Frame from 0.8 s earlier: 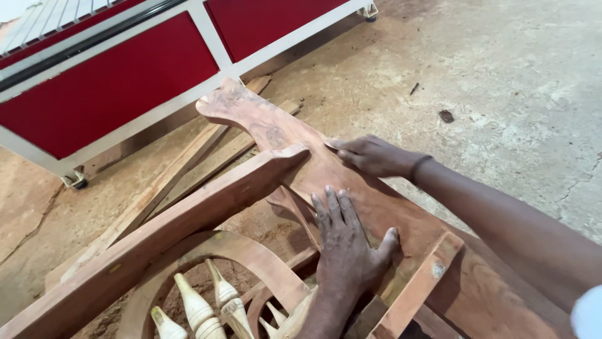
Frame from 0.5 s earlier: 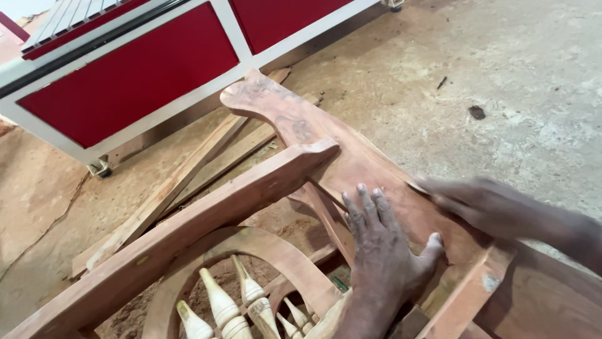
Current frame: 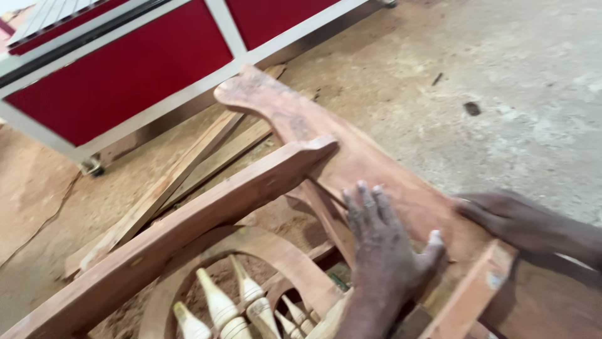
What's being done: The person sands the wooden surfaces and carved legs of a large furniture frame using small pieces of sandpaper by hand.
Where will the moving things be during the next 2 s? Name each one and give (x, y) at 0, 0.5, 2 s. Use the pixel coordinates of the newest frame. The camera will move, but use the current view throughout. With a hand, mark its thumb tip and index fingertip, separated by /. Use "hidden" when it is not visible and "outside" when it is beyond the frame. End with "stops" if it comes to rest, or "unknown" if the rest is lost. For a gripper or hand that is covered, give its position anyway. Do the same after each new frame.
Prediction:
small piece of sandpaper: (455, 201) (381, 156) (439, 198)
right hand: (449, 203)/(444, 206) (393, 172)/(382, 151) (447, 216)/(422, 189)

